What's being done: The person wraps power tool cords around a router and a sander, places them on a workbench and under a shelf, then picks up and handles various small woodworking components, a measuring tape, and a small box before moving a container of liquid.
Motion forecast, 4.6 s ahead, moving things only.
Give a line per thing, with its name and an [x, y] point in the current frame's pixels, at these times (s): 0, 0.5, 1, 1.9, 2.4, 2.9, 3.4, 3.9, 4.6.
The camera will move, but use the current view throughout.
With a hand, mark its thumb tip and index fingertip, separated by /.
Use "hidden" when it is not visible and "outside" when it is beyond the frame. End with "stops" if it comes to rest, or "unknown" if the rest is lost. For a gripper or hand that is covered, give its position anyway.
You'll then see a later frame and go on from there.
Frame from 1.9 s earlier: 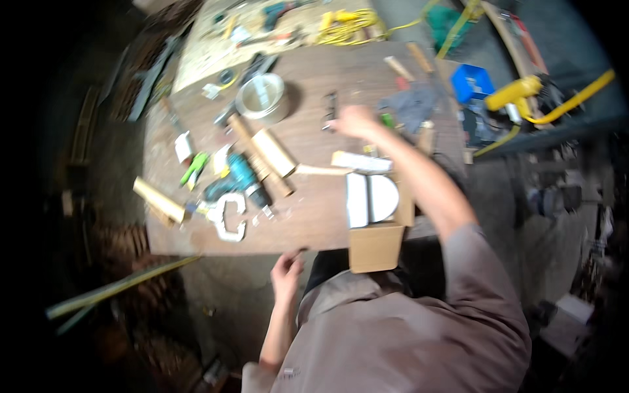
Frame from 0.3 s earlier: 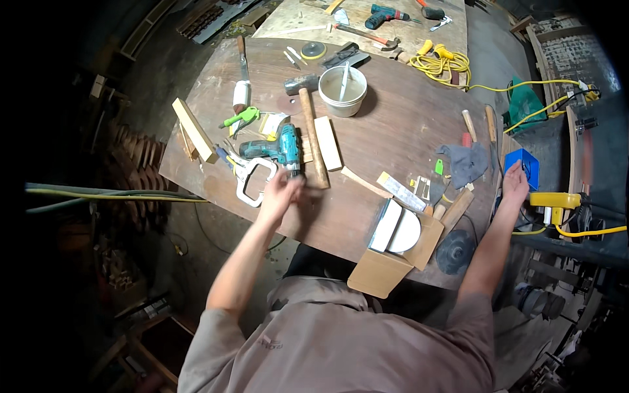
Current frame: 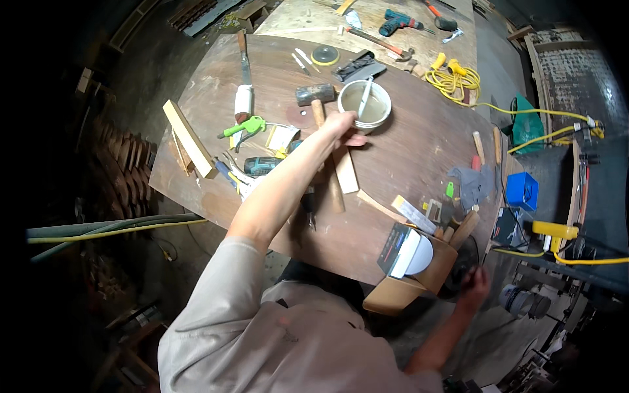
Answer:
small white plastic tub: [364, 105] [323, 149] [200, 319] [105, 229] [97, 148] [98, 120] [101, 106] [99, 93] [80, 106]
light blue toothbrush-style brush: [365, 98] [328, 139] [195, 318] [96, 229] [98, 122] [183, 89] [186, 64] [143, 66] [107, 73]
left hand: [355, 113]/[356, 117] [316, 167]/[327, 155] [218, 324]/[217, 316] [120, 239]/[119, 231] [108, 156]/[111, 153] [104, 133]/[107, 132] [106, 116]/[109, 117] [105, 99]/[106, 102] [85, 108]/[86, 112]
right hand: [481, 266]/[480, 261] [423, 291]/[424, 283] [263, 293]/[261, 291] [112, 213]/[112, 211] [107, 110]/[110, 111] [192, 83]/[194, 80] [195, 61]/[198, 63] [184, 37]/[188, 36] [114, 67]/[116, 68]

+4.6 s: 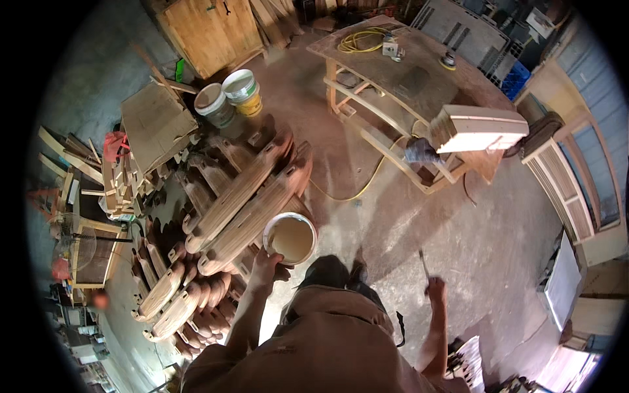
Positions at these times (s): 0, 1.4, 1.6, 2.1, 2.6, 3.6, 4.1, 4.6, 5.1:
small white plastic tub: [290, 239] [255, 91] [237, 66] outside outside outside stops
light blue toothbrush-style brush: [425, 266] hidden hidden hidden hidden [267, 23] [224, 39] hidden hidden
wooden cabinet door: [200, 37] [200, 37] [200, 37] [200, 37] [200, 37] [195, 36] [175, 66] [184, 60] [192, 38]
left hand: [281, 254]/[282, 244] [252, 81]/[249, 84] [233, 54]/[230, 57] outside outside [215, 20]/[218, 21] [191, 46]/[195, 46] [207, 37]/[208, 40] [214, 16]/[218, 19]
right hand: [430, 281]/[426, 283] [302, 36]/[303, 40] [289, 29]/[293, 32] [262, 22]/[265, 26] [265, 16]/[268, 18] [267, 20]/[268, 20] [229, 39]/[228, 40] [230, 48]/[231, 47] [274, 35]/[275, 37]

